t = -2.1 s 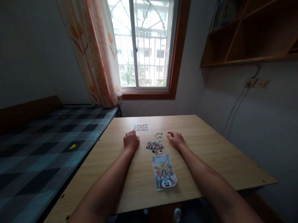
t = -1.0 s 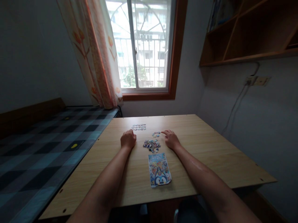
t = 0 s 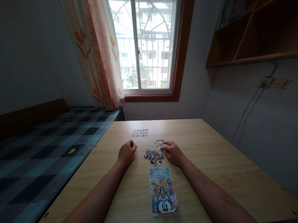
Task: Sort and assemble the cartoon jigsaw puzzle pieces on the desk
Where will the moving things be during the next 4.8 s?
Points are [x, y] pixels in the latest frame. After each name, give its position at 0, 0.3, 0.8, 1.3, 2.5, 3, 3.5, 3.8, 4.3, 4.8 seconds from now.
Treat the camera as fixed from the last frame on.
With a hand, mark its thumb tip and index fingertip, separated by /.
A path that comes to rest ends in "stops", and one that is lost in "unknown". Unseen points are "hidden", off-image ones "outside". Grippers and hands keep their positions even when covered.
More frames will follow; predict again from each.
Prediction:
small teal jigsaw piece: hidden hidden [165, 149] [166, 149] [158, 137] [144, 141] [132, 140] stops
left hand: [134, 144]/[134, 147] [136, 147]/[135, 150] [137, 147]/[136, 150] [137, 148]/[136, 151] [137, 147]/[137, 148] [139, 148]/[144, 142] [133, 142]/[135, 144] [130, 141]/[133, 141] [129, 141]/[133, 139] [127, 139]/[132, 137]
right hand: [166, 150]/[160, 149] [166, 150]/[163, 149] [166, 150]/[165, 151] [169, 149]/[167, 150] [159, 136]/[159, 135] [168, 133]/[165, 132] [170, 138]/[169, 136] [170, 140]/[168, 138] [171, 139]/[169, 136] [174, 143]/[172, 144]

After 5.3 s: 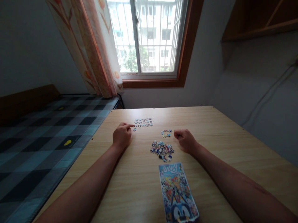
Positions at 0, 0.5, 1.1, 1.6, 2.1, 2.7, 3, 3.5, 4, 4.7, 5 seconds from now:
dark multicolored jigsaw piece: hidden hidden hidden hidden hidden [161, 155] [157, 149] [145, 137] [144, 135] [142, 131] [142, 132]
left hand: [129, 128]/[134, 126] [132, 125]/[131, 133] [134, 128]/[132, 137] [158, 151]/[156, 153] [158, 158]/[163, 159] [158, 158]/[162, 158] [155, 150]/[157, 149] [142, 139]/[146, 138] [144, 140]/[146, 142] [143, 135]/[141, 137] [141, 132]/[141, 135]
right hand: [179, 138]/[180, 140] [174, 136]/[176, 141] [170, 152]/[179, 156] [172, 153]/[168, 156] [175, 158]/[165, 163] [175, 142]/[171, 145] [176, 140]/[171, 142] [174, 141]/[169, 143] stops

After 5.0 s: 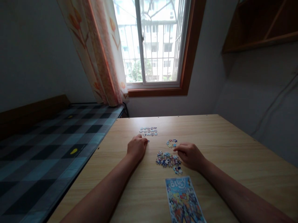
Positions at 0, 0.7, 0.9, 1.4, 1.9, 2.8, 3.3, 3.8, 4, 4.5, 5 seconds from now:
left hand: [146, 141]/[146, 144] [150, 147]/[147, 141] [150, 146]/[146, 141] [148, 145]/[145, 142] [148, 145]/[145, 141] [155, 147]/[154, 149] [155, 147]/[154, 149] [156, 151]/[154, 152] [158, 156]/[155, 156] [154, 154]/[155, 153] [158, 161]/[154, 159]
right hand: [180, 151]/[174, 153] [179, 152]/[174, 154] [180, 151]/[174, 153] [181, 151]/[174, 152] [181, 150]/[175, 152] [168, 162]/[165, 159] [168, 163]/[166, 162] [178, 145]/[176, 146] [181, 145]/[180, 146] [168, 164]/[164, 162] [168, 165]/[164, 161]

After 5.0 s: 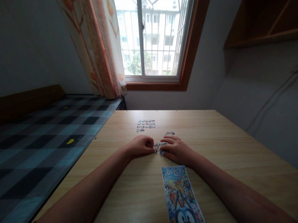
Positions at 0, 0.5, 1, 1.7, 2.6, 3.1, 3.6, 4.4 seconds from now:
light blue patterned jigsaw piece: [155, 151] [156, 151] [163, 144] [144, 135] [148, 132] stops
left hand: [154, 151]/[151, 150] [157, 151]/[150, 150] [165, 145]/[164, 150] [144, 137]/[143, 138] [145, 140]/[148, 137] [143, 137]/[146, 133] [143, 136]/[146, 132] [145, 136]/[147, 132]
right hand: [164, 155]/[161, 151] [167, 142]/[167, 144] [166, 143]/[165, 144] [175, 137]/[172, 137] [175, 137]/[171, 136] [174, 138]/[170, 137] [174, 137]/[170, 137] [173, 140]/[168, 140]

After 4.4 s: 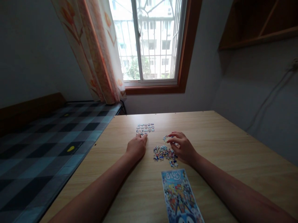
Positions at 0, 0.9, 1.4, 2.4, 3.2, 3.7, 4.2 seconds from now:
pale multicolored jigsaw piece: hidden hidden hidden hidden [162, 149] [153, 141] [149, 137]
left hand: [145, 140]/[147, 136] [155, 149]/[156, 148] [155, 150]/[156, 150] [151, 149]/[155, 150] [150, 147]/[154, 148] [148, 146]/[152, 147] [145, 144]/[149, 144]
right hand: [172, 143]/[167, 143] [168, 150]/[163, 150] [167, 150]/[162, 150] [166, 151]/[162, 149] [164, 148]/[163, 149] [154, 141]/[153, 140] [151, 139]/[151, 140]

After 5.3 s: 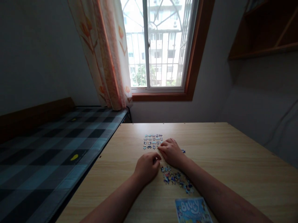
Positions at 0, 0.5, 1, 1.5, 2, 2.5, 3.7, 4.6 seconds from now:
yellowish jigsaw piece: hidden hidden [168, 164] [168, 162] [170, 157] [174, 151] hidden hidden
blue and white jigsaw piece: hidden hidden hidden [167, 165] [167, 165] [167, 165] [168, 167] [162, 159]
left hand: [157, 161]/[161, 161] [160, 165]/[163, 165] [159, 165]/[163, 165] [158, 164]/[163, 164] [159, 164]/[163, 165] [155, 155]/[157, 154] [158, 160]/[161, 161] [149, 150]/[152, 147]
right hand: [160, 151]/[159, 153] [168, 157]/[166, 157] [173, 161]/[170, 161] [173, 163]/[168, 162] [175, 156]/[172, 157] [177, 151]/[173, 152] [171, 167]/[169, 166] [166, 158]/[162, 161]

